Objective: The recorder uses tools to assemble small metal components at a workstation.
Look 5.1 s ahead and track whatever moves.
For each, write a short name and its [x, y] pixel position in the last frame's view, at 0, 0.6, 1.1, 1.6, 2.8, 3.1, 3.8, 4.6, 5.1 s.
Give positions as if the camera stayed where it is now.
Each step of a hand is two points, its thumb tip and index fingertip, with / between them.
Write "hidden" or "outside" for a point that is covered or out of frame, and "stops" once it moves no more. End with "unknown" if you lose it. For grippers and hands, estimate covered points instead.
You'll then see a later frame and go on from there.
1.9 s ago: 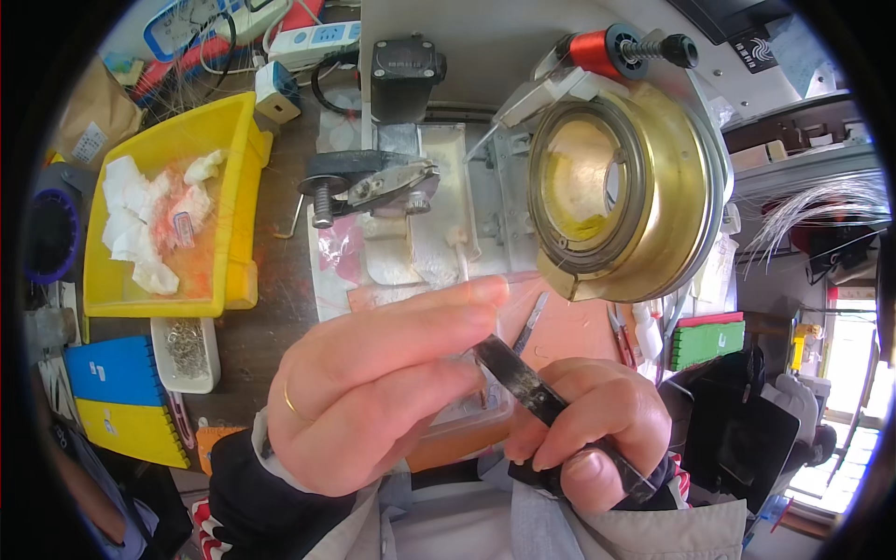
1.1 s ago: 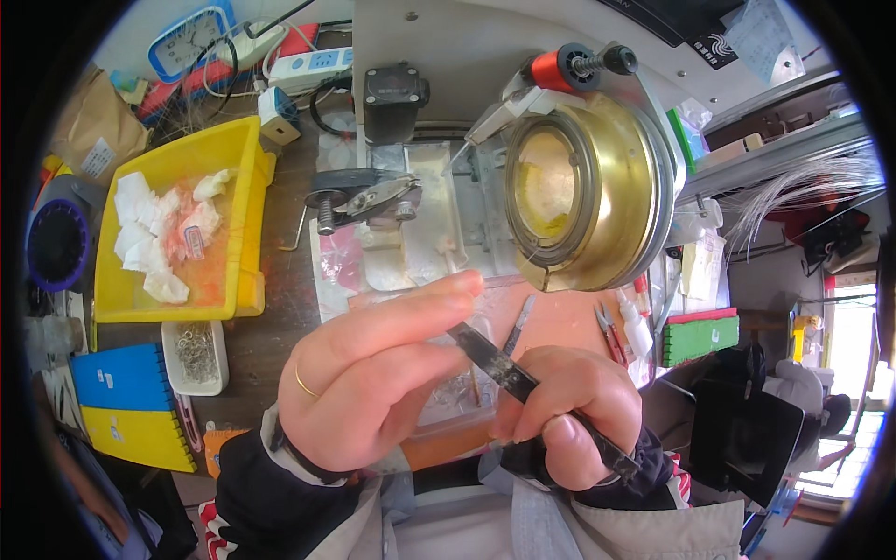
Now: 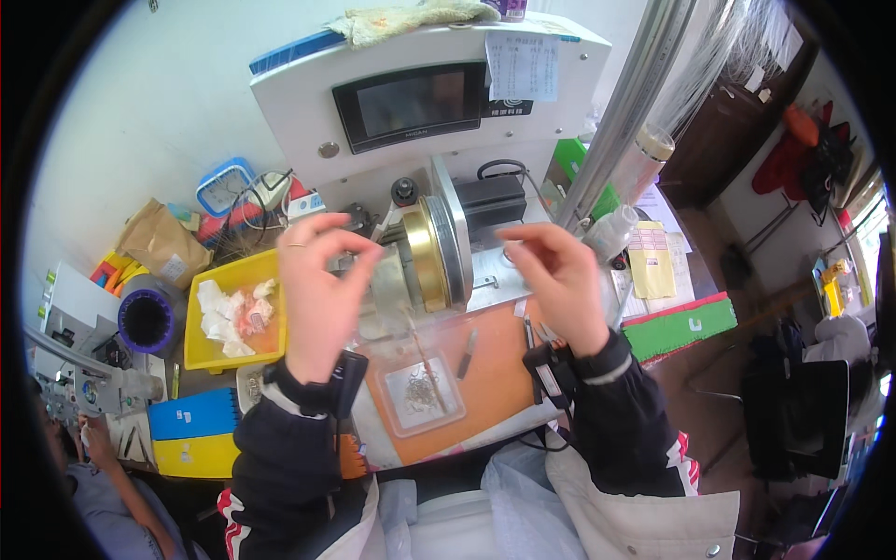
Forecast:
left hand: [366, 253]/[358, 247] [374, 291]/[366, 269] [530, 443]/[513, 435] [526, 441]/[511, 439] [485, 417]/[492, 422] [395, 379]/[407, 388] [568, 412]/[581, 411] [637, 392]/[664, 353] [626, 380]/[644, 345]
right hand: [508, 253]/[505, 235] [506, 301]/[506, 292] [534, 474]/[527, 450] [539, 473]/[529, 450] [510, 406]/[522, 379] [587, 249]/[590, 243] [748, 433]/[756, 427] [692, 375]/[695, 372] [704, 335]/[705, 332]

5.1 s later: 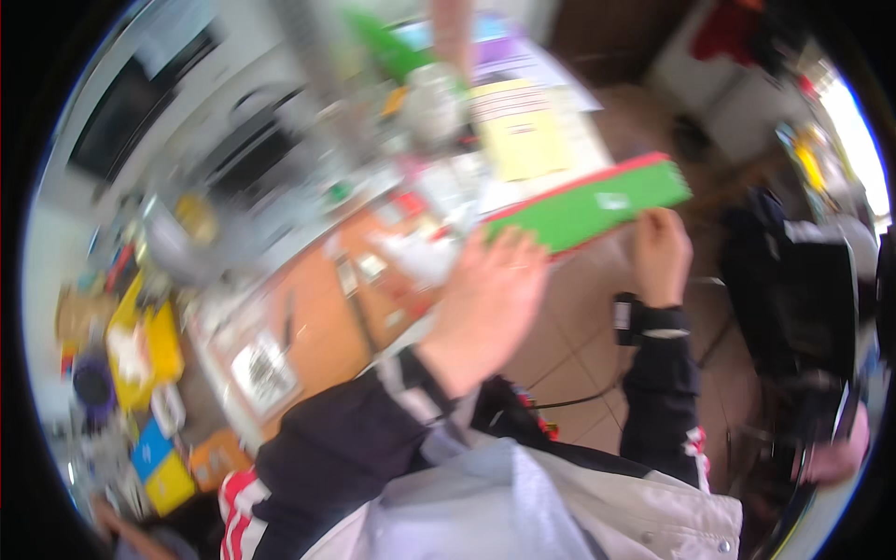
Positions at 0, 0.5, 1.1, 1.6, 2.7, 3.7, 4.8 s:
left hand: [526, 298]/[537, 246] [548, 283]/[551, 243] [411, 319]/[413, 291] [315, 320]/[307, 319] [195, 420]/[177, 426] [89, 334]/[76, 334] [137, 283]/[132, 275]
right hand: [644, 216]/[646, 212] [661, 214]/[663, 215] [678, 252]/[699, 227] [435, 317]/[439, 279] [201, 410]/[205, 403] unknown

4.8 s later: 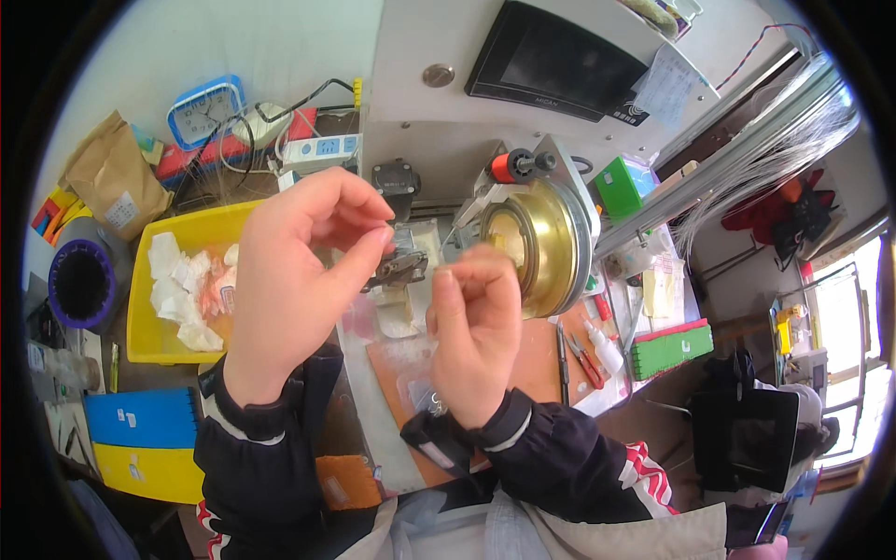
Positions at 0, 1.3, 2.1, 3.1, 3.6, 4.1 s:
left hand: [379, 235]/[377, 219] [403, 258]/[408, 249] [417, 262]/[434, 254] [371, 344]/[332, 271] [375, 358]/[349, 294] [372, 341]/[360, 296]
right hand: [445, 273]/[450, 272] [435, 327]/[431, 324] [434, 266]/[428, 264] [441, 265]/[443, 271] [426, 275]/[431, 275] [435, 307]/[414, 308]

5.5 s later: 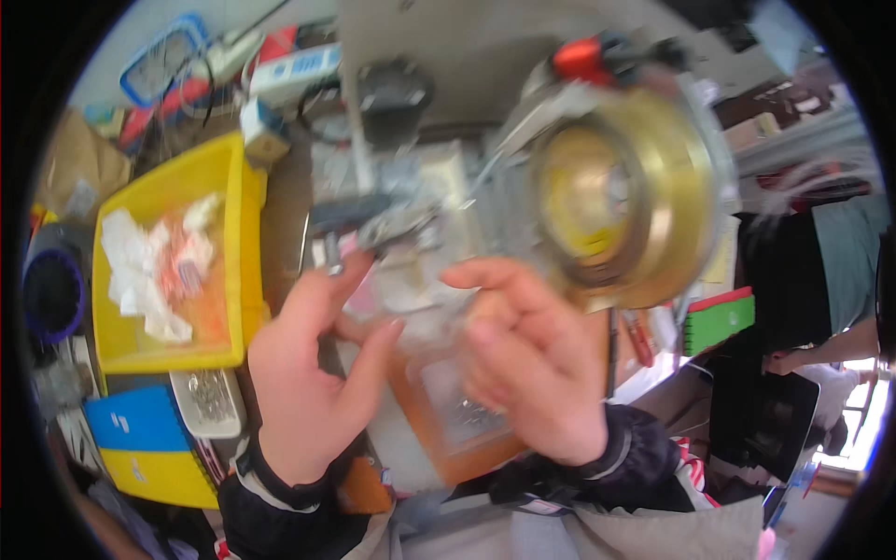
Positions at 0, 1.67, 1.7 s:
left hand: [381, 329]/[362, 262] [691, 455]/[679, 384] [688, 466]/[682, 397]
right hand: [470, 323]/[447, 274] [760, 369]/[756, 359] [759, 370]/[755, 361]

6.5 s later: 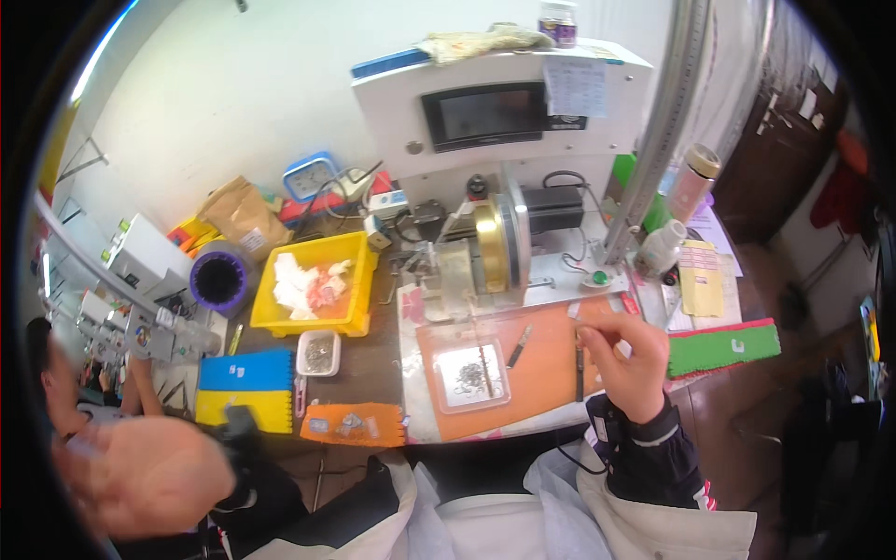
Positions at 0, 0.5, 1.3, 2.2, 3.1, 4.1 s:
right hand: [591, 332]/[591, 327] [564, 250]/[566, 250] [532, 232]/[526, 220] [530, 263]/[522, 256] [568, 240]/[567, 228] [663, 255]/[662, 247]

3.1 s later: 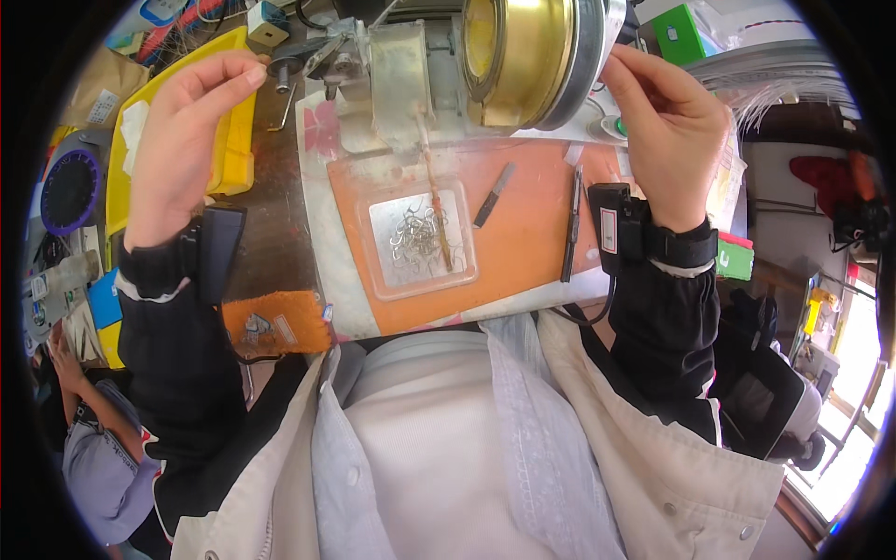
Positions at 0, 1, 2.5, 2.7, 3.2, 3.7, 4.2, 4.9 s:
left hand: [249, 74]/[258, 72] [271, 109]/[299, 52] [294, 113]/[315, 52] [327, 105]/[355, 45] [324, 113]/[333, 36] [294, 41]/[326, 3] [351, 14]/[356, 6] [327, 28]/outside
right hand: [612, 65]/[612, 46] [707, 137]/[709, 128] outside outside [414, 242]/[416, 174] [383, 83]/[370, 75] [404, 73]/[386, 76] [395, 65]/[398, 85]

